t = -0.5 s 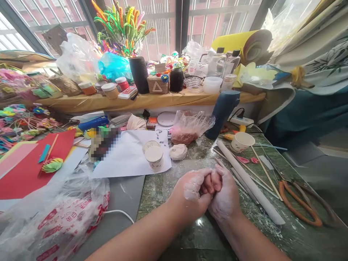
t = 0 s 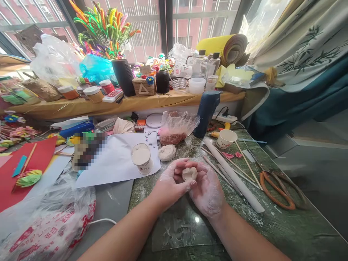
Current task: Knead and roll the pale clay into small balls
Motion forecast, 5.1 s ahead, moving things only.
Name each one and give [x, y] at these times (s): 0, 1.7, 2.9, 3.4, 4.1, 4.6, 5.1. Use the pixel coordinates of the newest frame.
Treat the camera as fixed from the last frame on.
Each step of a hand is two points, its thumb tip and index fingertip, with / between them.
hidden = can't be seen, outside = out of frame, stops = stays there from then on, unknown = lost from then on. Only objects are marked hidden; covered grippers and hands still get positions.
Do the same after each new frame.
small pale clay ball: [189, 174] [184, 183] [179, 181] [183, 184] [175, 181] [169, 180] [169, 180]
left hand: [195, 184]/[190, 162] [186, 180]/[188, 165] [169, 167]/[191, 169] [176, 171]/[196, 173] [173, 170]/[185, 173] [160, 155]/[175, 176] [158, 154]/[169, 177]
right hand: [199, 162]/[191, 170] [181, 167]/[177, 171] [171, 187]/[170, 169] [175, 188]/[172, 188] [176, 179]/[169, 176] [166, 190]/[164, 179] [169, 183]/[163, 182]

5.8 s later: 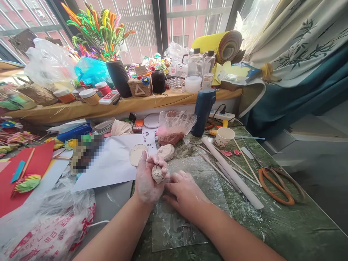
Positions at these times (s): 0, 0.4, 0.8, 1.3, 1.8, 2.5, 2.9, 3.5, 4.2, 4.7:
small pale clay ball: [158, 173] [159, 173] [160, 173] [172, 173] [171, 167] [176, 174] [176, 174] [176, 175] [175, 172] [173, 168]
left hand: [147, 150]/[156, 164] [147, 151]/[157, 163] [146, 152]/[157, 163] [166, 157]/[175, 163] [176, 164]/[173, 158] [172, 158]/[181, 165] [170, 156]/[181, 166] [171, 157]/[179, 166] [175, 164]/[177, 163] [169, 162]/[177, 157]
right hand: [165, 196]/[165, 190] [162, 196]/[165, 198] [167, 189]/[170, 194] [174, 178]/[169, 176] [192, 162]/[185, 159] [213, 135]/[219, 141] [212, 139]/[218, 140] [207, 144]/[205, 148] [189, 174]/[186, 163] [178, 174]/[174, 162]

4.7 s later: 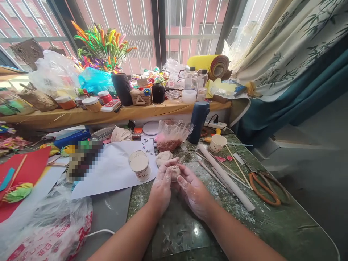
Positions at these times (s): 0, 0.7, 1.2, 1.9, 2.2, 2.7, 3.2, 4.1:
small pale clay ball: [173, 173] [179, 177] [180, 177] [183, 173] [181, 173] [181, 174] stops
left hand: [170, 166]/[177, 162] [174, 166]/[178, 161] [179, 167]/[179, 167] [186, 177]/[181, 161] [186, 176]/[184, 166] [187, 179]/[186, 168] [185, 175]/[182, 168] [183, 177]/[183, 164]
right hand: [179, 177]/[175, 166] [180, 178]/[173, 167] [178, 175]/[172, 169] [190, 165]/[182, 166] [187, 168]/[181, 168] [186, 169]/[182, 168] [188, 167]/[182, 169] [189, 167]/[183, 167]

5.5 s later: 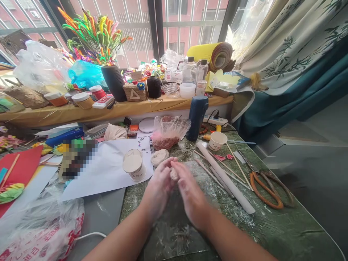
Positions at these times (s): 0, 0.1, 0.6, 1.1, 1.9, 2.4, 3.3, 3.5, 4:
small pale clay ball: [174, 174] [165, 183] [163, 193] [186, 186] [189, 177] [171, 181] [180, 186] [188, 190] [191, 187]
left hand: [170, 166]/[173, 159] [160, 161]/[169, 160] [158, 159]/[160, 183] [190, 200]/[195, 181] [149, 160]/[168, 157] [171, 170]/[182, 181] [191, 201]/[184, 165] [196, 210]/[185, 165] [192, 192]/[190, 171]
right hand: [178, 180]/[172, 164] [167, 195]/[165, 167] [182, 172]/[178, 170] [193, 169]/[183, 171] [188, 167]/[184, 175] [170, 187]/[166, 170] [185, 164]/[175, 168] [188, 165]/[183, 175] [193, 163]/[190, 181]

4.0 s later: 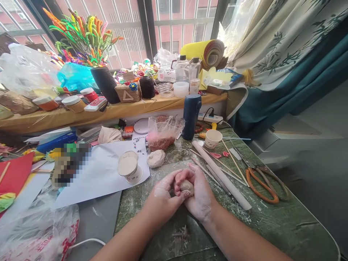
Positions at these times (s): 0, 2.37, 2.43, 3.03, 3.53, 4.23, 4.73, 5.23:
small pale clay ball: [186, 188] [158, 193] [157, 193] [159, 194] [164, 185] [166, 181] [165, 185] [175, 174]
right hand: [188, 163]/[185, 181] [162, 205]/[152, 188] [162, 203]/[153, 187] [162, 201]/[155, 184] [164, 190]/[157, 178] [167, 185]/[162, 171] [164, 195]/[157, 179] [171, 178]/[170, 165]

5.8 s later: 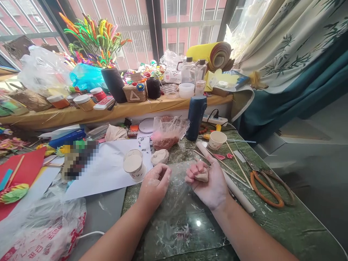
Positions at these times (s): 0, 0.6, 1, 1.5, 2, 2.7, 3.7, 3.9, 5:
small pale clay ball: [202, 175] [191, 181] [185, 185] [179, 189] [187, 170] [182, 175] [178, 172] [178, 175] [176, 173]
left hand: [170, 171]/[169, 177] [161, 162]/[167, 166] [161, 163]/[169, 168] [162, 163]/[169, 170] stops
right hand: [205, 155]/[201, 172] [168, 200]/[159, 183] [176, 189]/[169, 176] [184, 197]/[179, 179] [189, 179]/[183, 167] [184, 177]/[183, 168] [181, 179]/[176, 168] [180, 183]/[174, 172] [175, 179]/[174, 178]

